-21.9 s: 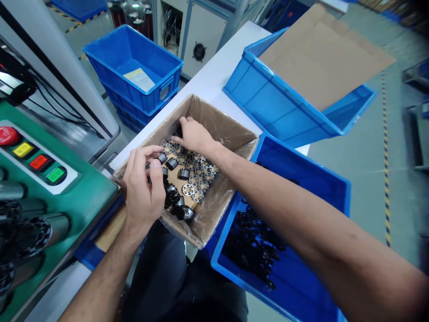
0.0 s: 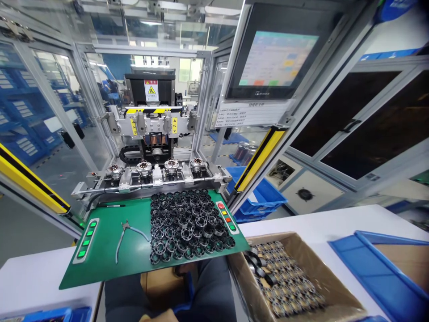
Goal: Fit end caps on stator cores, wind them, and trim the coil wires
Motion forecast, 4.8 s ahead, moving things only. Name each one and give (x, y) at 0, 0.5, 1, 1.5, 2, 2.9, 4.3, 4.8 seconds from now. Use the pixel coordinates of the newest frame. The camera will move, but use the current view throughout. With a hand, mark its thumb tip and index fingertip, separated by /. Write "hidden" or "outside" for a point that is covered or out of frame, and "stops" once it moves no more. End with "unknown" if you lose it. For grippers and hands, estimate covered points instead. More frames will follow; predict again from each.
copper-wound stator: (114, 169) (114, 169) (114, 169) (113, 173) (118, 173) (106, 232) hidden hidden
copper-wound stator: (143, 166) (143, 166) (143, 166) (143, 166) (139, 176) (131, 195) hidden hidden

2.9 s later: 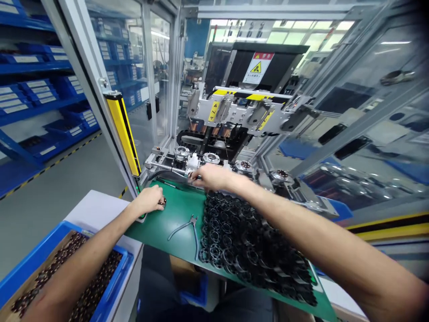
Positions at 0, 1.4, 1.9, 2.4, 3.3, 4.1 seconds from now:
copper-wound stator: (195, 179) hidden hidden (169, 194) stops
copper-wound stator: (244, 166) (244, 163) (246, 159) (200, 191) (170, 194) (170, 194)
copper-wound stator: (280, 175) (278, 171) (305, 179) (301, 319) (169, 203) (169, 203)
left hand: (166, 207)/(161, 204) (249, 171)/(245, 162) (255, 167)/(252, 158) (206, 200)/(200, 201) (158, 212)/(159, 194) (215, 253)/(212, 250)
right hand: (192, 186)/(195, 182) (274, 183)/(276, 181) (303, 191)/(306, 195) outside (181, 214)/(180, 198) (248, 273)/(251, 272)

